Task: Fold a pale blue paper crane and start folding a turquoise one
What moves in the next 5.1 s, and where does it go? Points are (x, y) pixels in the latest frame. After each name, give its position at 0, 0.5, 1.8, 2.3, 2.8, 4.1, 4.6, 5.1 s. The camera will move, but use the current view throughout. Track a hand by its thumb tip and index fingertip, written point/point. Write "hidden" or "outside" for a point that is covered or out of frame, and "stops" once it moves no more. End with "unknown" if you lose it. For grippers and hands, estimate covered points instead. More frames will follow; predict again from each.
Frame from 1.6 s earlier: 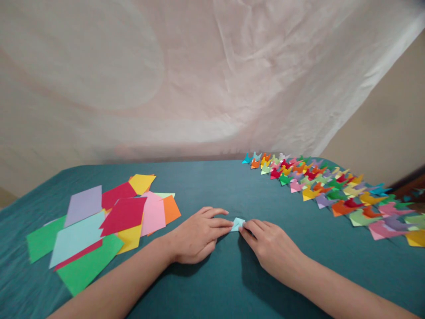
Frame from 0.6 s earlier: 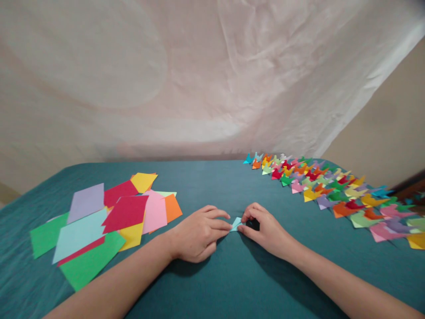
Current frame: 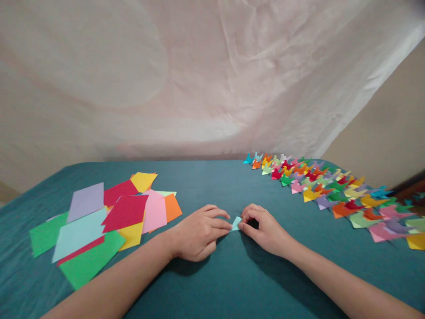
left hand: (217, 242)/(235, 239) (222, 242)/(238, 235) (219, 229)/(233, 228) (226, 239)/(241, 236) (226, 242)/(240, 236) (227, 242)/(239, 235) stops
right hand: (241, 224)/(243, 228) (241, 224)/(243, 227) (241, 225)/(243, 226) (241, 224)/(244, 226) (241, 224)/(244, 227) (242, 224)/(243, 219) (245, 222)/(247, 222) (249, 235)/(237, 230)

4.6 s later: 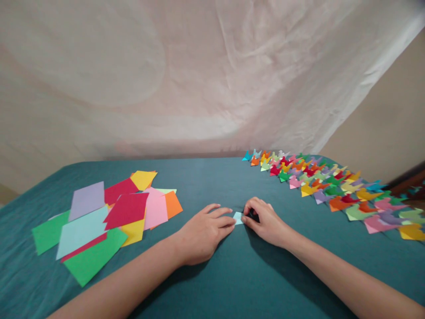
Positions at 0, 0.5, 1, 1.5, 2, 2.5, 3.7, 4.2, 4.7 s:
pale blue folded origami paper: (238, 218) (237, 217) (234, 219) (235, 218) (236, 218) (237, 220) (247, 216) (253, 217) (254, 215)
left hand: (228, 236)/(238, 232) (229, 236)/(237, 229) (226, 235)/(233, 235) (225, 239)/(237, 228) (228, 243)/(239, 228) (229, 238)/(236, 233) (248, 223)/(239, 214) (256, 227)/(250, 230) (256, 225)/(250, 235)
right hand: (244, 218)/(246, 217) (248, 230)/(236, 225) (245, 230)/(236, 227) (245, 229)/(235, 225) (246, 229)/(238, 228) (254, 229)/(243, 230) (247, 221)/(245, 212) (255, 219)/(252, 221) (257, 216)/(253, 220)

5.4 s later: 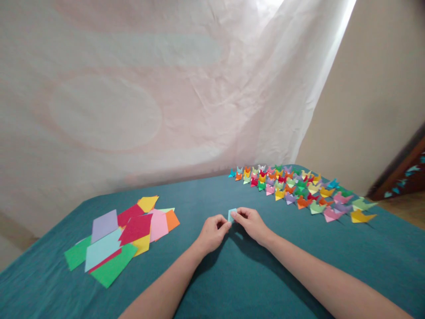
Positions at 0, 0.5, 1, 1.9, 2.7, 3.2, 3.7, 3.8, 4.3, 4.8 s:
pale blue folded origami paper: (232, 215) (230, 218) (229, 219) (227, 217) (226, 226) (228, 218) (228, 217) (227, 217) (225, 221) (224, 222)
left hand: (232, 224)/(229, 231) (230, 221)/(230, 226) (229, 219)/(227, 224) (225, 216)/(225, 218) (228, 217)/(226, 220) (225, 217)/(225, 219) (225, 216)/(223, 215) (224, 216)/(222, 213) (219, 218)/(223, 217) (220, 222)/(225, 219)
right hand: (232, 213)/(233, 220) (231, 217)/(233, 223) (233, 214)/(233, 215) (229, 219)/(233, 224) (228, 223)/(231, 228) (231, 215)/(232, 221) (231, 215)/(231, 217) (231, 215)/(230, 216) (233, 222)/(228, 220) (233, 224)/(226, 223)

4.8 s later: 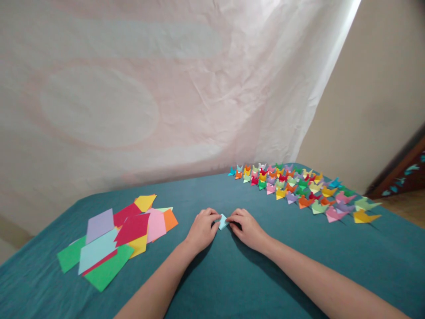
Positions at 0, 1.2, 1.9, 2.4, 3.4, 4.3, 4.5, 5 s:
left hand: (219, 222)/(224, 219) (219, 230)/(219, 227) stops
right hand: (233, 224)/(225, 223) (231, 232)/(224, 230) (230, 232)/(223, 230) (230, 232)/(223, 230) (230, 232)/(223, 231) (231, 233)/(223, 230) (231, 232)/(223, 230) (227, 231)/(224, 229)

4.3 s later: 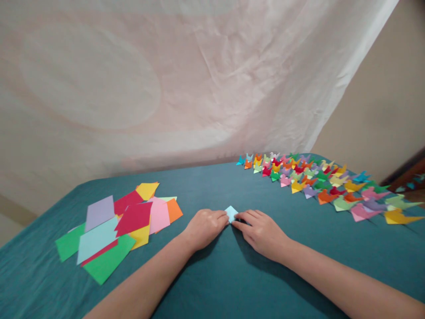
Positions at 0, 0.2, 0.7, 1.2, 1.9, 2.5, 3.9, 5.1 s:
left hand: (227, 223)/(227, 221) (229, 224)/(227, 221) (228, 222)/(228, 219) (229, 219)/(229, 215) (227, 217)/(225, 219) (226, 217)/(228, 215) (228, 214)/(231, 210) (231, 210)/(231, 207)
right hand: (243, 228)/(232, 225) (242, 228)/(233, 224) (238, 227)/(234, 223) (237, 229)/(232, 221) (233, 229)/(231, 219) (238, 223)/(233, 221) (236, 211)/(232, 211) (232, 210)/(233, 211)

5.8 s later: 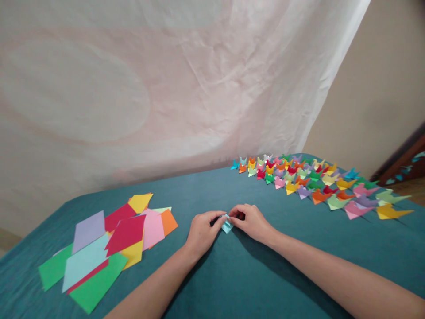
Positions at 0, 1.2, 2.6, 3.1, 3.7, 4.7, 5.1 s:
right hand: (230, 219)/(229, 219) (230, 219)/(230, 219) (231, 219)/(230, 220) (232, 219)/(230, 220) (232, 219)/(230, 219) (233, 219)/(231, 222) (238, 226)/(232, 226)

